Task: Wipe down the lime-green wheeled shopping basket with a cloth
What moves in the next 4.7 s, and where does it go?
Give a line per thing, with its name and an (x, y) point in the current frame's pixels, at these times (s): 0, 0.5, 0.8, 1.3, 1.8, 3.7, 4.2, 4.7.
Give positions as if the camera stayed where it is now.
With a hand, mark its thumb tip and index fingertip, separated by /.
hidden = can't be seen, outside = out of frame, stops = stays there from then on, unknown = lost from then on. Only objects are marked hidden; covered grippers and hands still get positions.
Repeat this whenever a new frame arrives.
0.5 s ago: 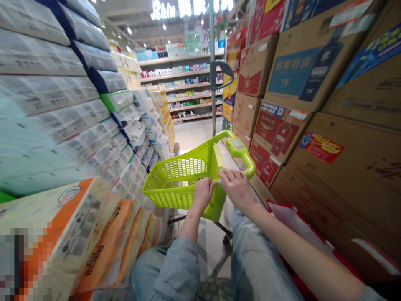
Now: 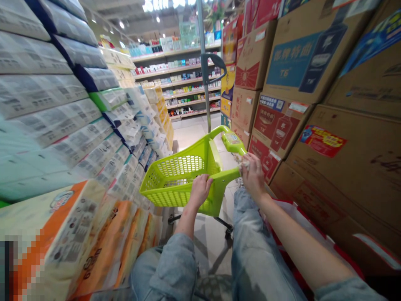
lime-green wheeled shopping basket: (190, 176) (192, 174) (194, 173) (192, 172) (194, 175) (199, 170) (199, 170) (193, 174)
crumpled grey-white cloth: (244, 166) (237, 180) (235, 176) (236, 181) (216, 178) hidden (224, 182) (209, 184)
left hand: (211, 178)/(211, 178) (208, 177)/(209, 178) (210, 176)/(210, 177) (199, 177)/(201, 175) (202, 178)/(203, 180) (205, 184)/(204, 182) (203, 188)/(203, 179) (198, 192)/(198, 191)
right hand: (245, 164)/(244, 155) (244, 178)/(243, 170) (234, 178)/(247, 170) (235, 181)/(235, 176) (217, 180)/(210, 171) unknown

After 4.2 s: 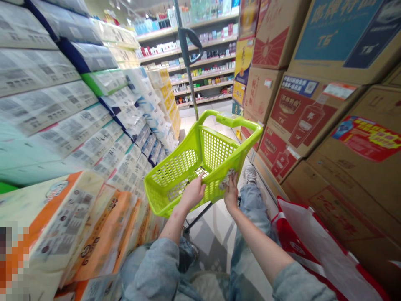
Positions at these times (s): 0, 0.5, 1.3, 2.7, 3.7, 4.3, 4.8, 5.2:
lime-green wheeled shopping basket: (200, 166) (194, 169) (192, 171) (193, 170) (195, 170) (195, 170) (196, 168) (196, 162)
crumpled grey-white cloth: (227, 180) (210, 181) (215, 173) hidden (219, 181) (218, 182) (218, 181) (215, 180)
left hand: (203, 185)/(204, 175) (197, 189)/(198, 188) (200, 192)/(200, 192) (193, 201)/(194, 206) (198, 200)/(197, 203) (197, 199)/(196, 203) (196, 198)/(195, 202) (193, 196)/(193, 200)
right hand: (228, 183)/(231, 171) (213, 181)/(213, 175) (217, 173)/(216, 166) unknown

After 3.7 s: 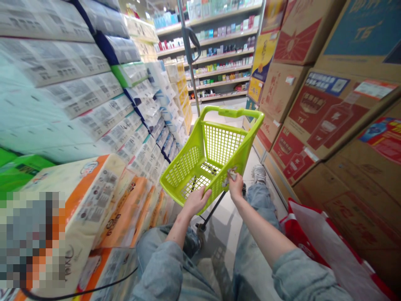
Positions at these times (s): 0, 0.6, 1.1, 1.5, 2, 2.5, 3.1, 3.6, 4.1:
crumpled grey-white cloth: (231, 176) (230, 176) (229, 176) (226, 174) (216, 182) (211, 185) (215, 187) (207, 190) (219, 190)
left hand: (210, 190)/(208, 194) (210, 190)/(207, 194) (208, 188)/(207, 193) (205, 186)/(205, 191) (196, 182)/(198, 186) (197, 183)/(200, 185) (189, 186)/(191, 190) (193, 188)/(193, 192) (201, 186)/(200, 190)
right hand: (229, 175)/(230, 177) (230, 177)/(227, 174) (229, 176)/(230, 172) (226, 176)/(223, 174) (216, 183)/(213, 178) (212, 185)/(209, 181) (216, 188)/(212, 185) (209, 191)/(205, 185) (223, 189)/(218, 184)

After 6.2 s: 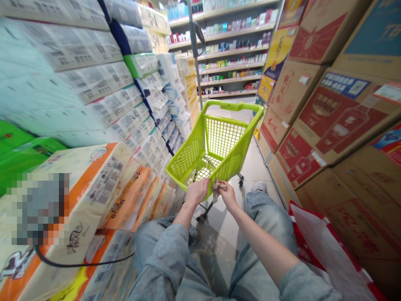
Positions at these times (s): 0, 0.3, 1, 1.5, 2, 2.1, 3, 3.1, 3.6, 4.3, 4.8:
crumpled grey-white cloth: (217, 188) (228, 160) (222, 165) (223, 169) (223, 170) (221, 173) (213, 191) (212, 197) (226, 194) (225, 195) (228, 193)
left hand: (207, 179)/(206, 184) (208, 179)/(206, 183) (210, 191)/(208, 183) (214, 192)/(211, 183) (206, 199)/(205, 196) (208, 198)/(207, 195) (206, 192)/(205, 190) (205, 191)/(205, 190) (214, 191)/(213, 190) (215, 190)/(216, 190) (217, 191)/(217, 190)
right hand: (219, 187)/(218, 182) (229, 163)/(227, 155) (225, 165)/(221, 160) (227, 169)/(220, 164) (227, 169)/(221, 164) (225, 173)/(219, 168) (217, 192)/(212, 185) (215, 199)/(210, 193) (228, 192)/(227, 188) (225, 194)/(226, 193) unknown

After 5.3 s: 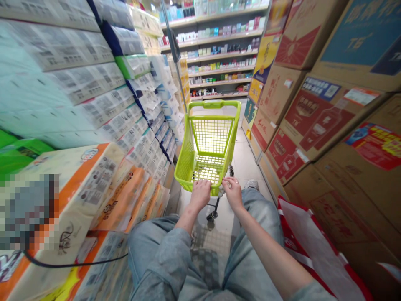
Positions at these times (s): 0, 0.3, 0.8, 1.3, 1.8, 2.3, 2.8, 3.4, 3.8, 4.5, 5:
lime-green wheeled shopping basket: (207, 152) (208, 152) (209, 153) (208, 154) (207, 155) (204, 154) (201, 153) stops
crumpled grey-white cloth: (224, 186) (218, 195) (225, 177) (219, 184) (222, 189) (223, 184) (205, 187) (233, 177) (230, 185) (234, 183) (218, 196)
left hand: (209, 188)/(210, 188) (210, 189)/(211, 189) (213, 188)/(215, 188) (213, 188)/(215, 181) (203, 189)/(204, 183) (200, 189)/(199, 187) (200, 189)/(200, 187) (200, 191)/(201, 189) (205, 193)/(205, 191) (213, 185)/(208, 190) (215, 183)/(210, 190)
right hand: (223, 181)/(221, 180) (221, 190)/(219, 187) (224, 178)/(222, 170) (221, 188)/(215, 181) (228, 193)/(216, 181) (225, 187)/(218, 180) (207, 187)/(204, 184) (234, 180)/(230, 173) (228, 186)/(229, 182) (231, 184)/(233, 180) (217, 196)/(218, 192)

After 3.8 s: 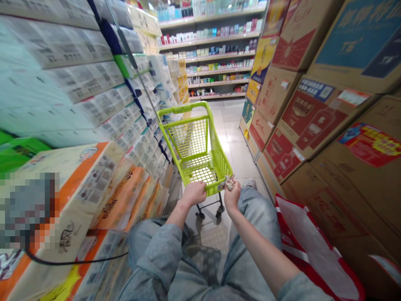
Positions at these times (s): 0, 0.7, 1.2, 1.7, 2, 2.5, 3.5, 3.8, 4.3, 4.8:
crumpled grey-white cloth: (229, 183) (233, 182) (218, 194) (222, 191) (227, 188) (220, 192) (217, 197) (219, 192) (223, 183) (219, 181)
left hand: (204, 191)/(204, 189) (212, 183)/(207, 189) (214, 181)/(209, 188) (215, 181)/(209, 188) (215, 181)/(209, 188) (215, 181)/(209, 188) (216, 181)/(210, 188) (218, 182)/(213, 188) (216, 180)/(214, 181) (199, 180)/(199, 182)
right hand: (227, 184)/(228, 181) (230, 182)/(232, 178) (216, 195)/(218, 190) (222, 192)/(221, 187) (226, 187)/(224, 182) (218, 193)/(220, 188) (219, 196)/(215, 192) (219, 192)/(216, 187) (225, 187)/(220, 178) (225, 183)/(217, 177)

